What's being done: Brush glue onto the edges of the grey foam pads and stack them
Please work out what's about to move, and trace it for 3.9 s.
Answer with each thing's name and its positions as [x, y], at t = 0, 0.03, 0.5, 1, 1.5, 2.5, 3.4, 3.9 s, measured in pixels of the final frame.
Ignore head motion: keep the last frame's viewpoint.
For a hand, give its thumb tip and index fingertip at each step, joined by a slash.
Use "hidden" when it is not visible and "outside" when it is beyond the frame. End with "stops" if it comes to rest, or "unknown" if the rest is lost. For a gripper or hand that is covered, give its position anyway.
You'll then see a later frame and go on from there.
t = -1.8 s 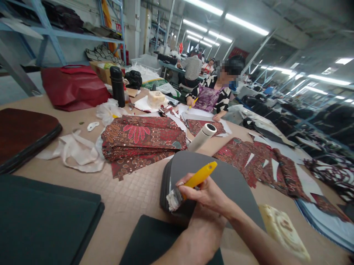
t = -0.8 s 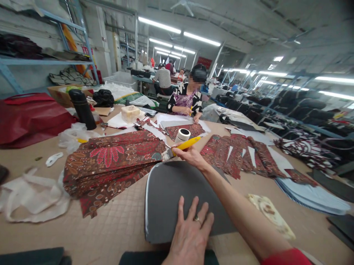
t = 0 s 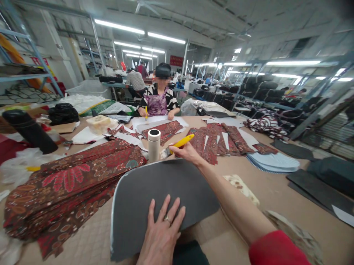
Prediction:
yellow-handled glue brush: [178, 144] [176, 146] [191, 145] [200, 150] [211, 155] [241, 201] outside outside
left hand: [168, 226]/[187, 211] [168, 226]/[187, 211] [167, 226]/[186, 210] [171, 226]/[187, 210] [170, 224]/[187, 210] [173, 223]/[185, 209] [104, 240]/[128, 230] [103, 242]/[128, 230]
right hand: [170, 148]/[170, 149] [169, 149]/[169, 150] [185, 148]/[185, 150] [196, 151]/[194, 152] [203, 153]/[200, 155] [231, 195]/[227, 194] outside outside

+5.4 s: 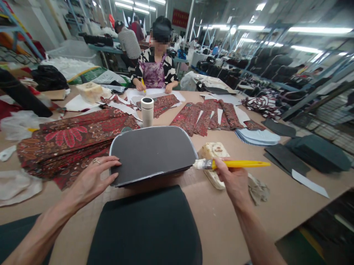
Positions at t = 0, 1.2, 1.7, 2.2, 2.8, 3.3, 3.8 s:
yellow-handled glue brush: [230, 164] [234, 161] [243, 159] [126, 141] [127, 119] [184, 112] [201, 119]
left hand: [118, 173]/[120, 165] [117, 172]/[120, 164] [122, 171]/[122, 168] [145, 183]/[149, 168] [143, 186]/[149, 170] [145, 179]/[150, 168] [143, 175]/[151, 166]
right hand: [213, 159]/[213, 163] [222, 155]/[221, 166] [227, 150]/[225, 155] [114, 148]/[114, 146] [117, 121]/[119, 122] [177, 114]/[178, 116] [193, 117]/[193, 120]

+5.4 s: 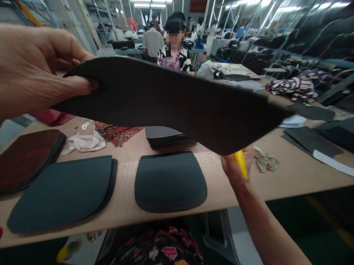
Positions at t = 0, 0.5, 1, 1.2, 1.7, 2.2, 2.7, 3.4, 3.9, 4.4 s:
yellow-handled glue brush: [240, 160] [232, 180] [247, 197] [235, 187] [212, 177] [209, 177] [208, 177] [207, 177] [206, 176] [208, 181]
grey foam pad: [171, 99] [167, 116] [175, 171] [176, 173] [169, 173] [170, 175] [170, 176] [169, 177] [169, 175] [167, 179]
right hand: [217, 142]/[223, 134] [200, 161]/[216, 157] [222, 188]/[223, 176] [216, 184]/[217, 175] [199, 181]/[204, 170] [198, 179]/[205, 166] [198, 180]/[204, 167] [199, 182]/[203, 166] [199, 180]/[202, 166] [201, 180]/[205, 170]

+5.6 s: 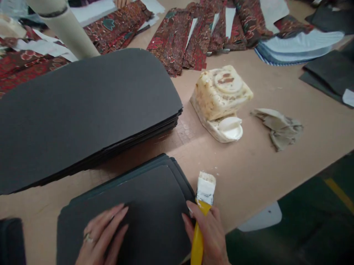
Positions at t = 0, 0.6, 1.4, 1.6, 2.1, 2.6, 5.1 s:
yellow-handled glue brush: [202, 215] [202, 206] [197, 203] [197, 204] [209, 207] [194, 197] hidden
grey foam pad: [128, 225] [134, 217] [132, 220] [132, 221] [130, 229] [149, 240] [108, 256]
left hand: [123, 231]/[127, 210] [140, 182]/[142, 174] [140, 182]/[143, 171] [140, 182]/[143, 172] [139, 182]/[142, 173] [139, 213]/[140, 200] [67, 254]/[66, 242]
right hand: [189, 213]/[187, 205] [189, 209]/[186, 201] [190, 209]/[183, 198] [189, 207]/[182, 198] [188, 204]/[190, 196] [179, 202]/[180, 195] unknown

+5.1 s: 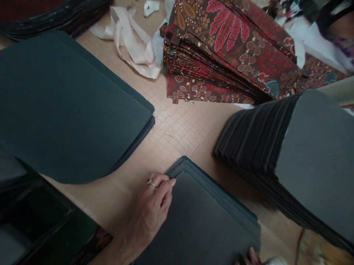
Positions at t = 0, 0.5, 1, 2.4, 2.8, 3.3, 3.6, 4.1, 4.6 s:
grey foam pad: [195, 236] [201, 244] [187, 238] [196, 250] [205, 253] [205, 247] stops
dark green panel: [64, 107] [64, 107] [64, 107] [64, 107] [64, 107] [64, 107] [64, 107] [51, 107] [81, 190]
left hand: [167, 186]/[178, 182] [169, 186]/[186, 185] [193, 212]/[210, 206] [155, 211]/[151, 183] [177, 212]/[171, 177] [231, 217]/[240, 200] [111, 178]/[114, 147] [57, 157]/[58, 167] outside

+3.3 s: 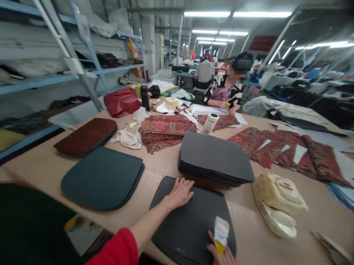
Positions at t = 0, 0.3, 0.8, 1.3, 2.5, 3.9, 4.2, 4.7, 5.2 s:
yellow-handled glue brush: [220, 244] [195, 232] [151, 210] [163, 188] [251, 221] [193, 138] [197, 130] [200, 119] [209, 119]
dark green panel: [102, 177] [102, 177] [101, 177] [125, 195] [194, 215] [177, 175] stops
left hand: [191, 192]/[194, 183] [134, 187]/[133, 176] [115, 186]/[114, 192] [149, 205]/[154, 204] [173, 204]/[178, 199] [215, 171]/[215, 162] [214, 171]/[214, 159] stops

